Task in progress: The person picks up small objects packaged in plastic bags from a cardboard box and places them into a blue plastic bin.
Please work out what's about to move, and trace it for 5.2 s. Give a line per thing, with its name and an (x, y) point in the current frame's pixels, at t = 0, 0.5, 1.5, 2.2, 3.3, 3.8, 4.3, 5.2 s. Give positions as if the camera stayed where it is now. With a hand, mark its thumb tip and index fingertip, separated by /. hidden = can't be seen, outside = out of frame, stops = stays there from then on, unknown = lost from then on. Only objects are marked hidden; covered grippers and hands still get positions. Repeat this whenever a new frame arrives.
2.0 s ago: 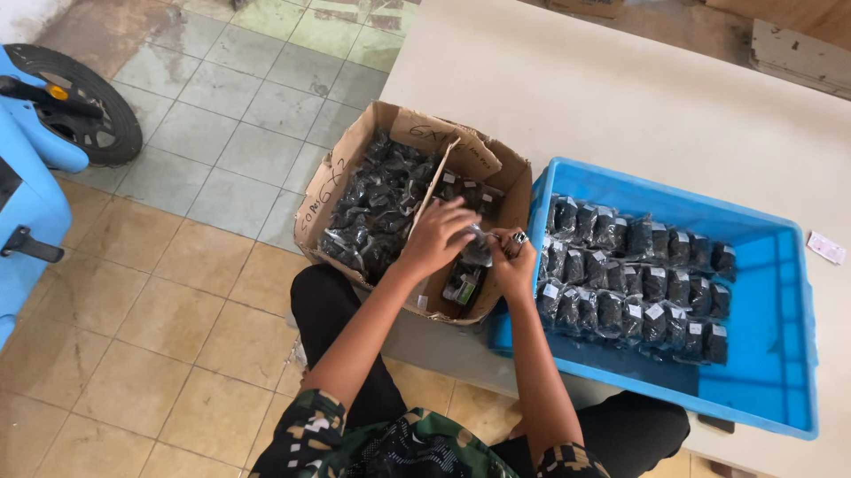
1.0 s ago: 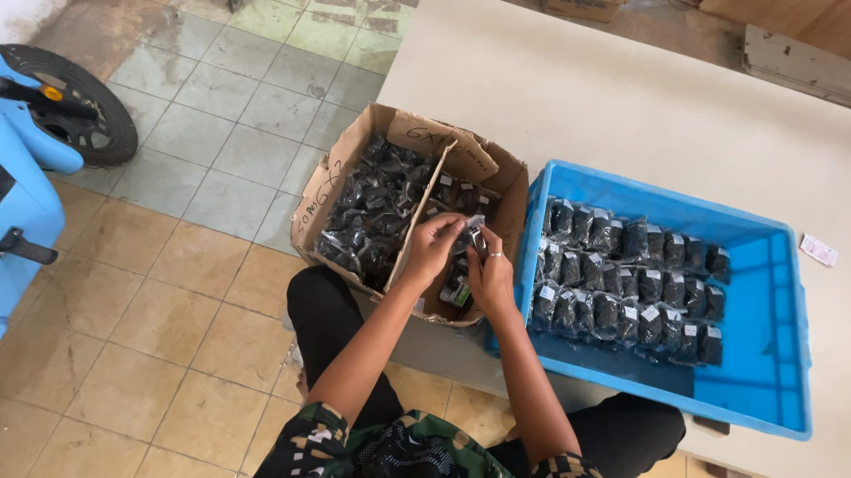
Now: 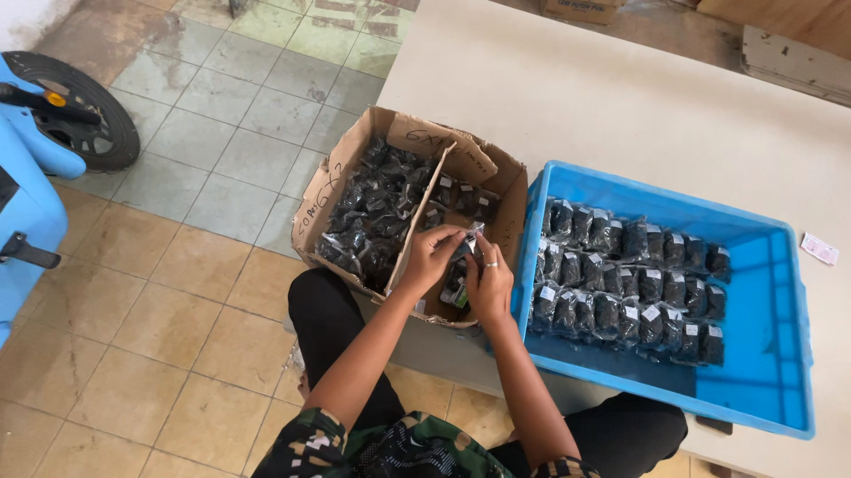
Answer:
clear plastic bag of black parts: (464, 246) (465, 245) (459, 254) (457, 263) (468, 258) (467, 267) (465, 263) (433, 272)
metal stapler: (475, 250) (474, 249) (473, 254) (473, 259) (479, 259) (486, 263) (478, 258) (480, 232)
left hand: (468, 238)/(474, 242) (463, 239)/(472, 235) (462, 245)/(465, 255) (466, 254)/(469, 265) (470, 248)/(470, 259) (477, 253)/(481, 264) (470, 254)/(468, 259) (443, 248)/(444, 251)
right hand: (471, 262)/(477, 243) (469, 261)/(475, 240) (467, 269)/(468, 246) (465, 267)/(464, 257) (471, 264)/(468, 260) (476, 267)/(480, 261) (469, 267)/(480, 258) (464, 237)/(475, 229)

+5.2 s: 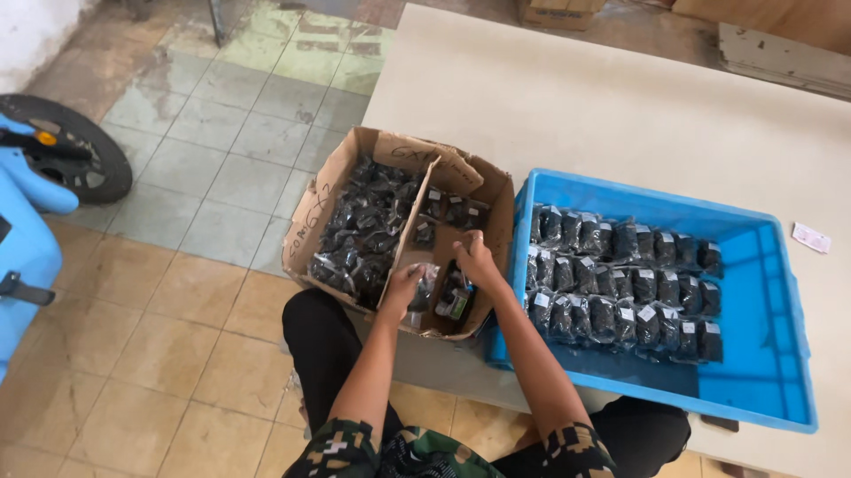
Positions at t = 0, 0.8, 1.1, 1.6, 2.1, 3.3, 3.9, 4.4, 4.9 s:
clear plastic bag of black parts: (423, 285) (441, 272) (444, 274) (458, 253) hidden hidden hidden (440, 250) (442, 255)
metal stapler: (467, 243) (456, 267) (458, 270) (466, 256) (450, 262) hidden hidden (471, 260) (447, 283)
left hand: (431, 261)/(433, 264) (452, 251)/(462, 248) (456, 258)/(466, 254) (458, 238)/(458, 242) (442, 257)/(441, 269) (424, 272)/(420, 280) (428, 266)/(423, 277) (442, 242)/(440, 252) (446, 237)/(441, 229)
right hand: (451, 249)/(462, 240) (446, 273)/(455, 265) (448, 274)/(457, 267) (457, 250)/(465, 246) (440, 257)/(448, 257) (425, 266)/(432, 265) (427, 257)/(434, 257) (471, 239)/(479, 236) (427, 289)/(430, 281)

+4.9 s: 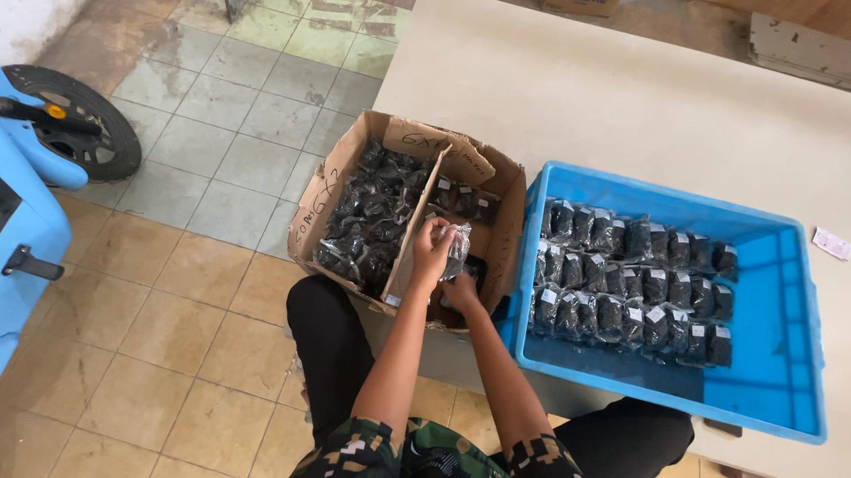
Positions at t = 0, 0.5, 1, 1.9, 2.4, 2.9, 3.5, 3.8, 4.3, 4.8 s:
clear plastic bag of black parts: (453, 250) (461, 258) (459, 277) (457, 285) (457, 288) (453, 265) (451, 264) (450, 269) (452, 267) (446, 257)
metal stapler: (457, 278) (428, 304) (428, 304) hidden hidden hidden hidden hidden hidden hidden
left hand: (459, 231)/(454, 222) (460, 252)/(452, 231) (456, 266)/(461, 259) (449, 273)/(463, 261) (474, 304)/(460, 271) (459, 282)/(442, 260) (463, 283)/(443, 261) (459, 286)/(440, 265) (456, 294)/(437, 271) (457, 282)/(433, 261)
right hand: (436, 282)/(440, 274) (467, 264)/(464, 258) (465, 283)/(470, 277) (466, 283)/(472, 283) (473, 279)/(478, 286) (459, 286)/(468, 265) (464, 281)/(470, 283) (466, 286)/(474, 287) (475, 260)/(484, 253) (436, 295)/(443, 285)

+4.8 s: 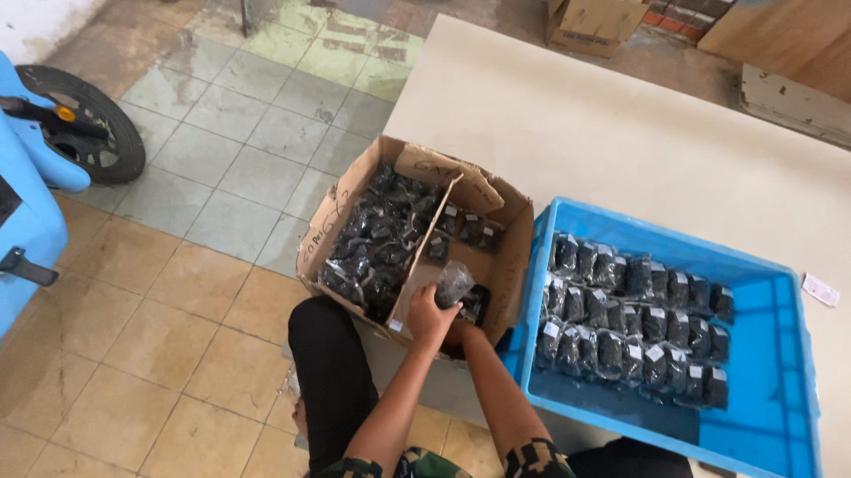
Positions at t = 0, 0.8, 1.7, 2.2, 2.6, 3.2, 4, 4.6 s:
clear plastic bag of black parts: (452, 284) (445, 283) (462, 295) (462, 305) (467, 304) (460, 310) stops
small white barcode label: hidden (482, 278) (499, 298) (504, 304) (496, 299) (481, 305) hidden hidden
left hand: (463, 310)/(439, 287) (458, 307)/(434, 287) (471, 323)/(448, 301) (469, 333)/(449, 308) (470, 330)/(451, 307) (463, 326)/(450, 308) (463, 326)/(451, 306) (466, 320)/(454, 307)
right hand: (438, 320)/(445, 310) (484, 282)/(488, 274) (501, 316)/(517, 296) (510, 316)/(513, 308) (505, 305)/(513, 285) (474, 313)/(477, 304) (471, 330)/(478, 306) (465, 335)/(460, 287)

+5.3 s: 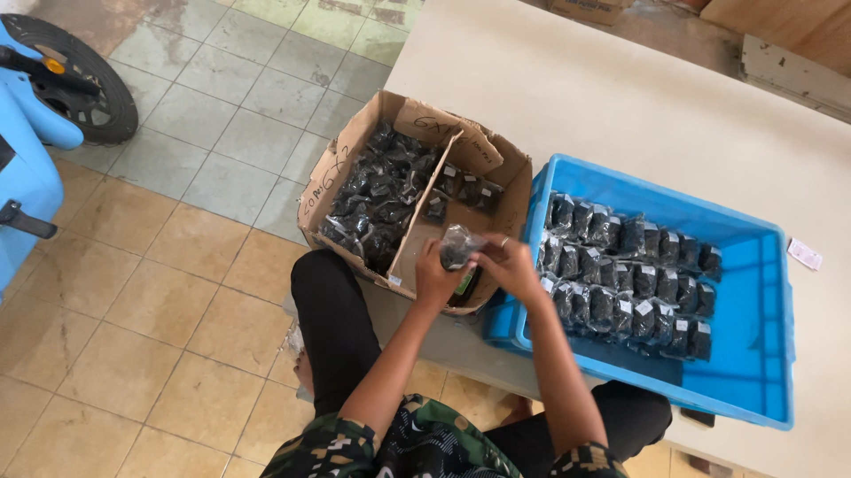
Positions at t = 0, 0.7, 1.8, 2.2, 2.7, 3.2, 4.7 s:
clear plastic bag of black parts: (457, 247) (466, 256) (467, 250) (465, 247) (465, 219) (463, 214) (485, 228)
left hand: (474, 267)/(455, 257) (462, 243)/(463, 250) (470, 237)/(476, 233) (470, 228)/(471, 222) (483, 195)/(473, 202) (478, 195)/(481, 184) (489, 204)/(483, 209)
right hand: (469, 267)/(476, 246) (490, 252)/(484, 247) (498, 250)/(495, 247) (488, 248)/(486, 239) (481, 208)/(476, 197) (485, 223)/(509, 191) (502, 211)/(499, 204)

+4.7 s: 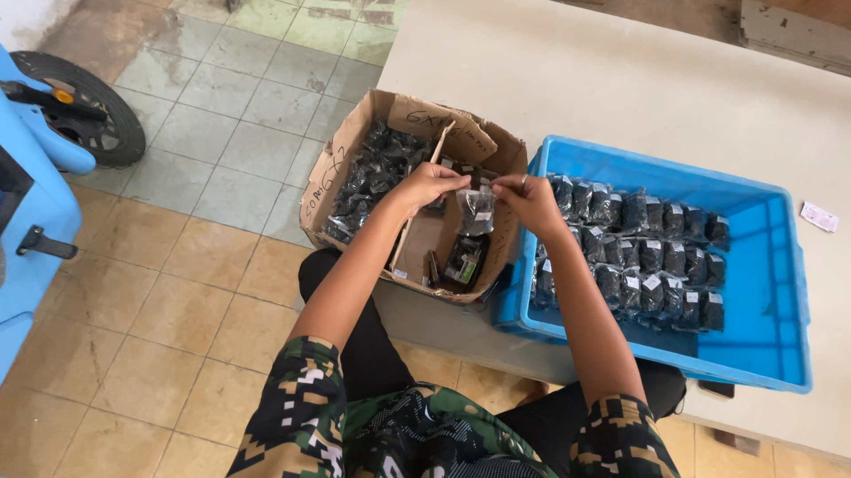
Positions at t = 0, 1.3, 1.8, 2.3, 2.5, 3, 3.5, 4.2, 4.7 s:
clear plastic bag of black parts: (476, 211) (462, 206) (440, 191) (429, 192) (438, 188) (439, 201) (466, 226) (473, 238) (466, 232)
metal stapler: (432, 268) (432, 268) (432, 268) (451, 247) (459, 239) (478, 218) (514, 203) (507, 211) (496, 213)
small white barcode label: (483, 215) hidden (443, 181) (431, 181) (440, 178) (441, 193) hidden hidden hidden
left hand: (477, 187)/(473, 192) (484, 200)/(483, 186) (445, 169)/(449, 166) (432, 168)/(436, 169) (440, 166)/(443, 169) (439, 181)/(441, 182) (472, 215)/(476, 215) (480, 228)/(482, 223) (477, 212)/(477, 204)
right hand: (493, 193)/(489, 186) (473, 203)/(471, 197) (477, 164)/(467, 173) (415, 259)/(414, 246) (414, 256)/(416, 246) (476, 210)/(483, 206) (559, 196)/(521, 204) (550, 198)/(512, 214) (473, 222)/(476, 219)

